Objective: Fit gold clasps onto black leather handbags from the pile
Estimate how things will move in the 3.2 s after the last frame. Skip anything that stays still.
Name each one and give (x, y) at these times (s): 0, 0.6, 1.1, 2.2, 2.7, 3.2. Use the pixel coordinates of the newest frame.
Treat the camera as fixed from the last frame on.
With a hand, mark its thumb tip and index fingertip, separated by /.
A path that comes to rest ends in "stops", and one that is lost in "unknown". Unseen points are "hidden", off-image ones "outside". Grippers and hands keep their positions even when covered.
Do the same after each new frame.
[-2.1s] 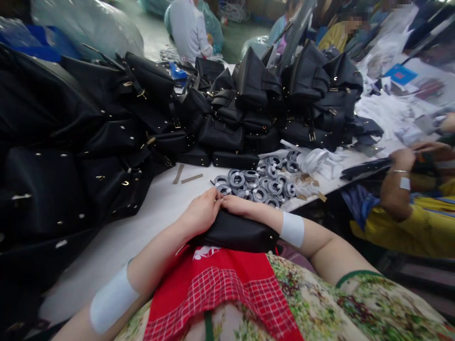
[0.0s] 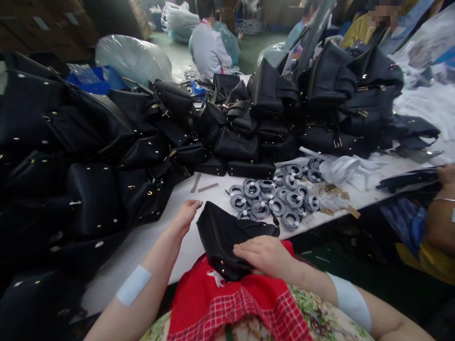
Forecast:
black leather handbag: (229, 239) (224, 239) (236, 195) (240, 201) (225, 183) (237, 200)
left hand: (207, 201)/(204, 205) (196, 197)/(195, 199) (173, 187)/(172, 187) (223, 199)/(226, 200) unknown
right hand: (242, 266)/(232, 255) (235, 266)/(224, 254) (270, 183)/(267, 180) (269, 183)/(268, 178) (269, 176)/(260, 177) (268, 178)/(264, 177)

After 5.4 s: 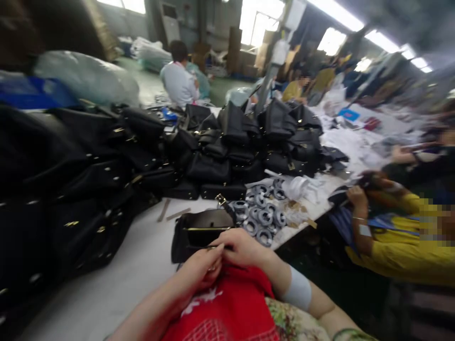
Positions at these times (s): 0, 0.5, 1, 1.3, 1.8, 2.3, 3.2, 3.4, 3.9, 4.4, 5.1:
black leather handbag: (203, 236) (194, 245) (196, 247) (195, 249) (195, 247) (196, 248) (198, 247) (198, 247) (195, 243) (201, 245) (204, 243)
left hand: (224, 246)/(210, 272) (199, 243)/(187, 269) (199, 241)/(193, 246) (200, 240)/(202, 241) (195, 252)/(195, 255) (197, 254)/(194, 256) (194, 257)/(195, 255) (196, 255)/(196, 253) (198, 268)/(196, 273) (198, 252)/(201, 254) (197, 257)/(196, 255)
right hand: (219, 255)/(205, 251) (208, 249)/(214, 259) (208, 260)/(221, 270) (203, 268)/(220, 277) (197, 280)/(214, 290) (197, 281)/(213, 291) (198, 274)/(214, 286) (197, 278)/(211, 288) (197, 273)/(212, 286) (197, 265)/(210, 281) (196, 270)/(212, 282)

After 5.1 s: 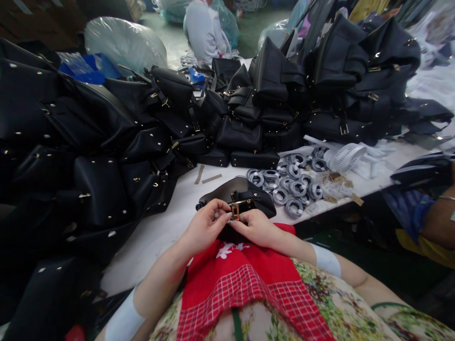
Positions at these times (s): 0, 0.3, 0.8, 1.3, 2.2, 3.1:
black leather handbag: (238, 203) (235, 206) (232, 204) (226, 209) (270, 134) (225, 144)
left hand: (230, 213)/(230, 212) (215, 206)/(217, 210) (231, 205)/(233, 208) (202, 183)/(203, 192) (188, 213)/(183, 212) (153, 271)/(153, 267)
right hand: (230, 223)/(244, 235) (232, 222)/(244, 233) (230, 226)/(242, 234) (233, 221)/(244, 229) (273, 121)/(284, 107) (194, 186)/(191, 170)

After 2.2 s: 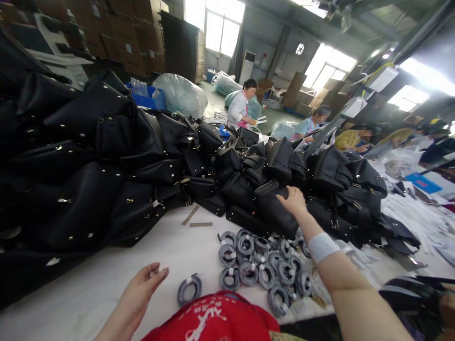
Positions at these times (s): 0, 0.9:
black leather handbag: (276, 208) (235, 203)
left hand: (166, 269)/(161, 265) outside
right hand: (280, 197)/(290, 189) (187, 234)/(192, 214)

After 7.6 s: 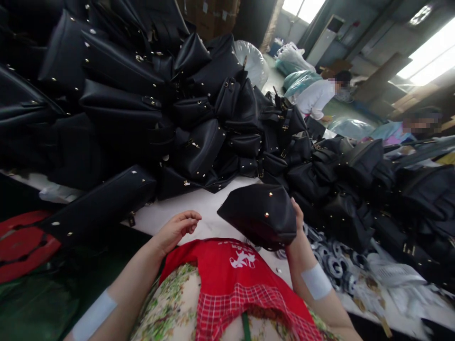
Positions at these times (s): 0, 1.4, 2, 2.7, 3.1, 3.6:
black leather handbag: (259, 214) (264, 192) (269, 196) (262, 207) (250, 208) (246, 208)
left hand: (199, 220)/(200, 218) (243, 204)/(242, 212) (259, 218)/(255, 224) (252, 219)/(251, 216) (249, 226)/(248, 229) (245, 225)/(242, 230)
right hand: (289, 194)/(282, 196) (290, 203)/(286, 203) (262, 205)/(261, 216) (258, 212)/(259, 234) (252, 216)/(250, 237) (246, 214)/(246, 237)

